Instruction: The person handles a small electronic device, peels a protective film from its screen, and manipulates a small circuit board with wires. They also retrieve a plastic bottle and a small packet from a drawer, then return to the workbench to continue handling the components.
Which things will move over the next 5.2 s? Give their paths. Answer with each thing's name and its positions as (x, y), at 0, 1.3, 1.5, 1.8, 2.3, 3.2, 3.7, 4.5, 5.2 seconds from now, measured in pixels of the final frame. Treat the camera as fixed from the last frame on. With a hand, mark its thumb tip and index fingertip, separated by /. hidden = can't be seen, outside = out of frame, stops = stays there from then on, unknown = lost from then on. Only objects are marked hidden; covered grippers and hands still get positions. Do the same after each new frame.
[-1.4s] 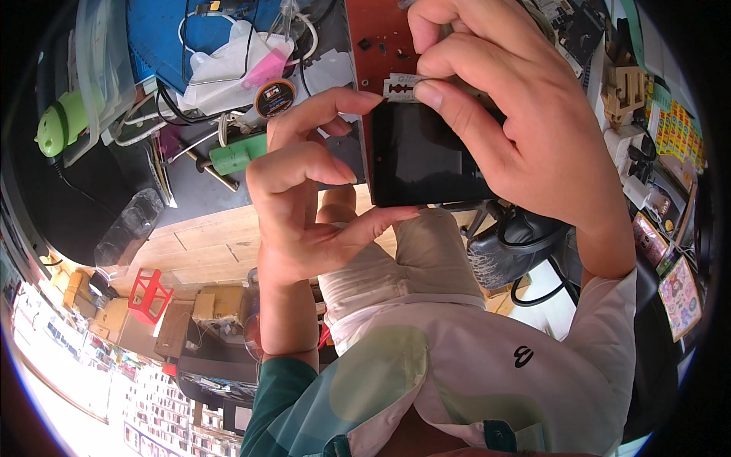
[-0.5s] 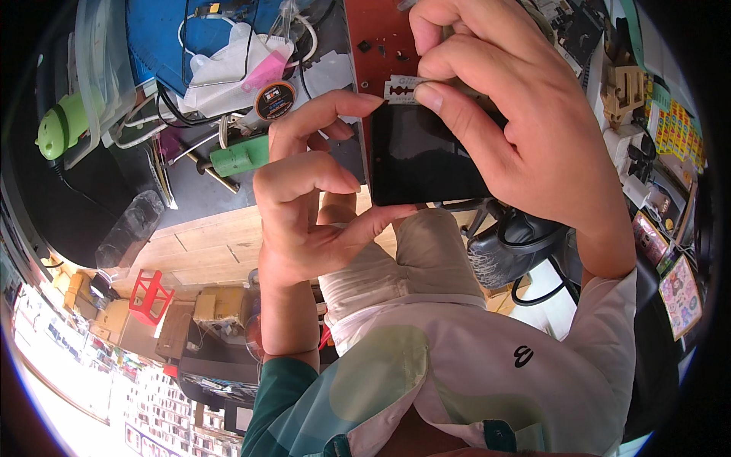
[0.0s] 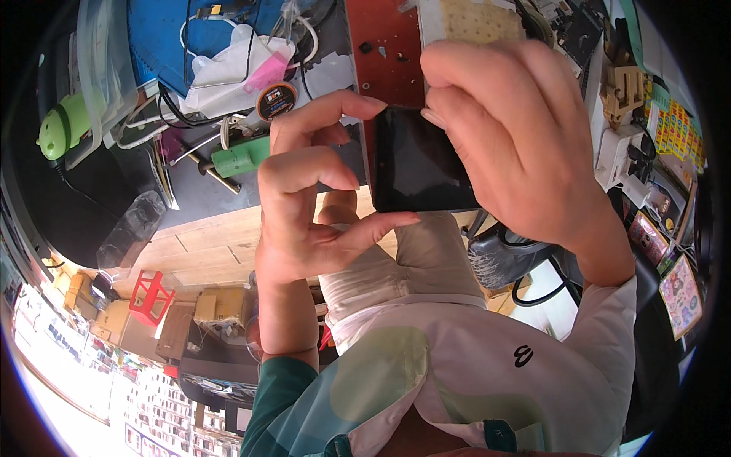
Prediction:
black phone screen panel: (425, 162) (434, 164) (433, 164) (434, 167) (433, 168) (439, 157) (428, 166) (420, 161) (420, 165)
double-edged razor blade: (409, 107) (406, 95) (406, 95) (407, 98) (412, 105) (424, 90) (416, 111) (403, 109) (415, 114)
left hand: (413, 223)/(344, 166) (415, 225)/(342, 164) (417, 225)/(343, 166) (417, 228)/(343, 168) (415, 232)/(350, 172) (410, 217)/(356, 178) (413, 229)/(354, 178) (405, 215)/(348, 165) (408, 217)/(342, 172)
right hand: (451, 111)/(445, 92) (441, 99)/(465, 89) (440, 100)/(467, 91) (441, 94)/(455, 82) (451, 116)/(452, 94) (450, 91)/(466, 81) (458, 99)/(461, 86) (448, 116)/(445, 96) (458, 129)/(453, 102)

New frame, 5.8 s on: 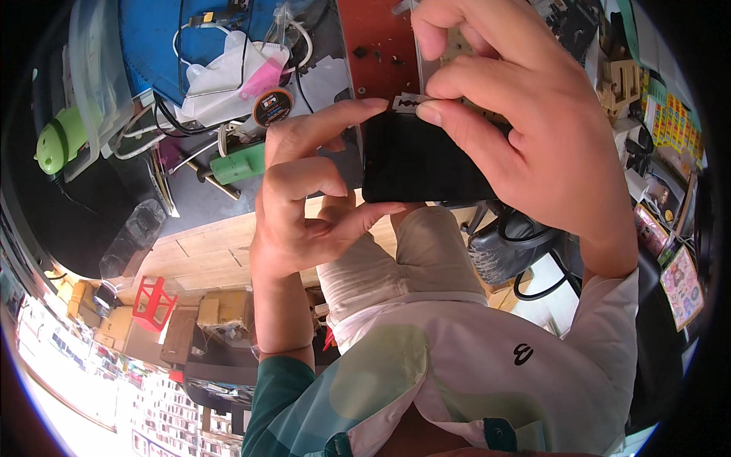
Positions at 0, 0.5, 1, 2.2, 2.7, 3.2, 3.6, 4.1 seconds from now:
black phone screen panel: (425, 160) (432, 160) (438, 160) (477, 174) (430, 127) (421, 137) (418, 147) (424, 150)
double-edged razor blade: (410, 104) (411, 101) (411, 100) (480, 115) (456, 134) (435, 154) (422, 163) (435, 158)
left hand: (398, 203)/(340, 176) (406, 210)/(337, 177) (404, 211)/(336, 182) (411, 235)/(340, 248) (372, 167)/(319, 189) (360, 149)/(318, 108) (384, 164)/(340, 119) (401, 184)/(344, 122)
right hand: (447, 110)/(476, 105) (442, 102)/(483, 104) (439, 104)/(476, 107) (528, 147)/(543, 105) (496, 141)/(527, 99) (477, 161)/(488, 132) (456, 166)/(461, 141) (471, 172)/(484, 148)

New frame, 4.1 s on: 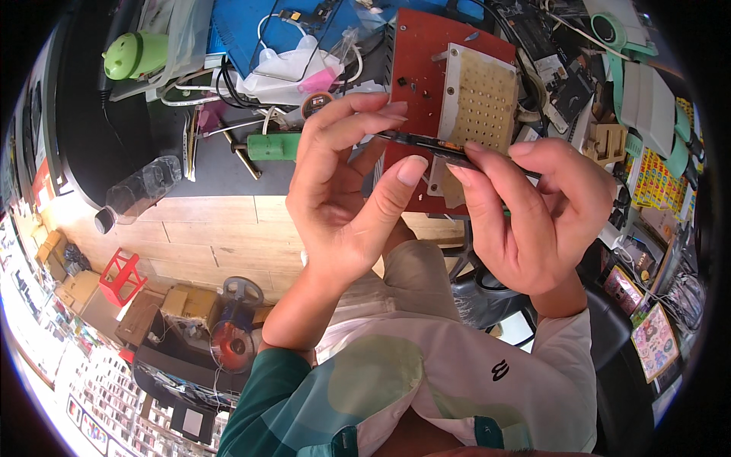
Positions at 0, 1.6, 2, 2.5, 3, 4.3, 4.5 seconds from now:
black phone screen panel: (440, 146) (437, 134) (440, 135) (465, 144) (455, 153) (459, 139) (462, 140)
double-edged razor blade: (445, 154) (446, 139) (443, 149) (456, 159) hidden (472, 158) (459, 153)
clear plastic bottle with black cap: (140, 191) (140, 191) (140, 191) (140, 191) (140, 191) (136, 181) (94, 217)
left hand: (420, 168)/(392, 117) (411, 158)/(388, 121) (434, 171)/(390, 116) (443, 181)/(398, 121) (433, 163)/(409, 121) (436, 147)/(427, 117) (417, 143)/(410, 112)
right hand: (468, 171)/(479, 148) (477, 149)/(482, 126) (467, 160)/(462, 132) (540, 190)/(554, 105) (184, 192)/(150, 150) (166, 198)/(141, 164) (135, 221)/(108, 182)

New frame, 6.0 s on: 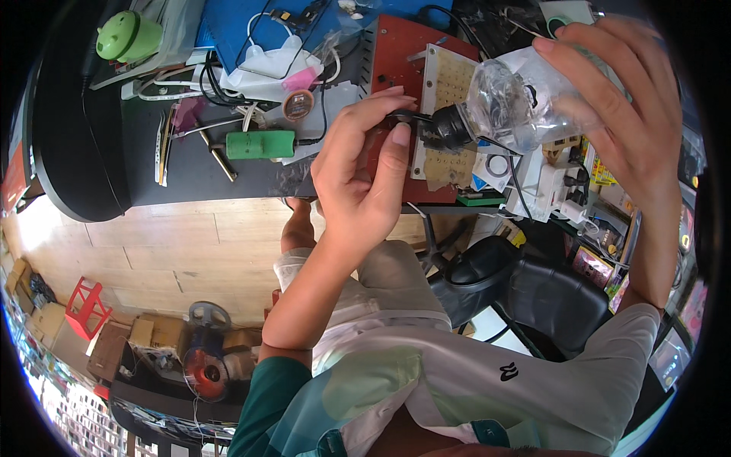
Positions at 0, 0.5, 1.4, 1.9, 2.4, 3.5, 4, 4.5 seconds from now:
black phone screen panel: (420, 118) (463, 129) (452, 129) (474, 134) (456, 125) (443, 120) (443, 114) (446, 113)
double-edged razor blade: (429, 135) (448, 138) (454, 140) (457, 140) (442, 134) (457, 118) stops
clear plastic bottle with black cap: (527, 101) (562, 68) (103, 167) (110, 152) stops
left hand: (402, 128)/(404, 103) (406, 127)/(409, 104) (412, 128)/(412, 104) (426, 134)/(427, 112) (401, 129)/(397, 98) (416, 125)/(411, 96) (424, 123)/(419, 93) (420, 116)/(421, 87)
right hand: (581, 105)/(555, 45) (590, 93)/(584, 15) (130, 179)/(100, 142) (153, 122)/(150, 78) (464, 168)/(482, 144) (474, 122)/(482, 109) stops

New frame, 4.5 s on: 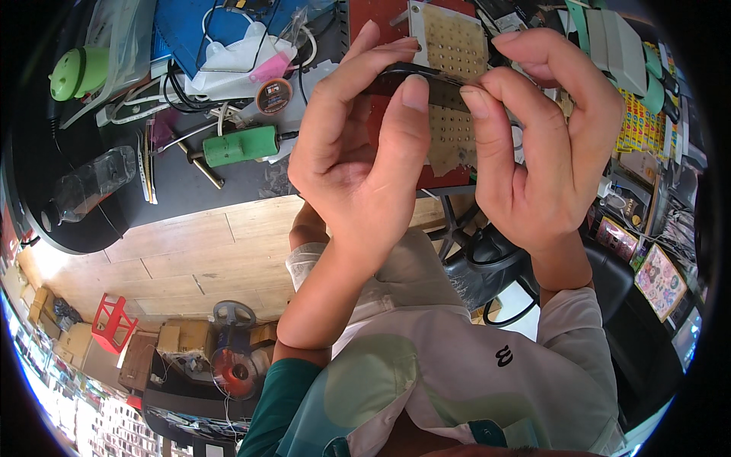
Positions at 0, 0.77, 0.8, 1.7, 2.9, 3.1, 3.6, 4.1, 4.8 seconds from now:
black phone screen panel: (440, 80) (439, 77) (439, 77) (441, 77) (445, 81) (458, 81) (495, 95) (492, 96) (515, 93)
double-edged razor blade: (455, 80) (455, 82) (455, 81) (456, 81) (467, 88) (483, 95) (495, 107) (507, 119) (517, 113)
left hand: (404, 88)/(401, 51) (401, 89)/(400, 48) (401, 89)/(400, 48) (408, 87)/(402, 48) (405, 86)/(399, 44) (429, 84)/(415, 40) (478, 107)/(479, 38) (483, 92)/(458, 42) (534, 104)/(492, 36)
right hand: (480, 84)/(489, 69) (480, 86)/(489, 67) (480, 85)/(489, 67) (481, 85)/(493, 70) (487, 96)/(500, 78) (504, 104)/(516, 86) (517, 133)/(544, 116) (514, 132)/(542, 118) (524, 128)/(556, 117)

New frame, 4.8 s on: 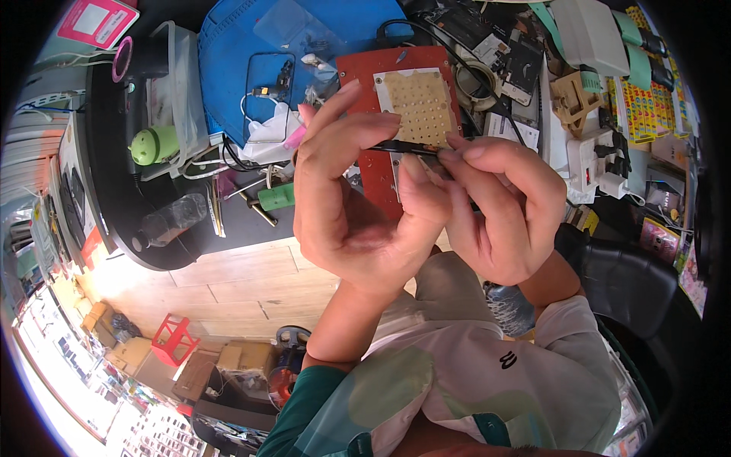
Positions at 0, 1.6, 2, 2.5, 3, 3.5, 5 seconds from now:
black phone screen panel: (413, 149) (431, 149) (433, 144) (433, 144) (432, 143) (433, 147) (198, 333)
double-edged razor blade: (435, 157) (457, 157) (458, 153) (457, 154) (457, 156) (460, 160) hidden
left hand: (413, 157)/(373, 124) (407, 147)/(406, 112) (420, 144)/(406, 107) (437, 150)/(407, 113) (447, 144)/(357, 78) (447, 153)/(339, 89) (187, 356)/(142, 374)
right hand: (456, 163)/(460, 151) (468, 167)/(484, 148) (468, 163)/(485, 145) (465, 168)/(480, 147) (470, 168)/(482, 146) (479, 171)/(482, 151) (293, 190)/(289, 182)

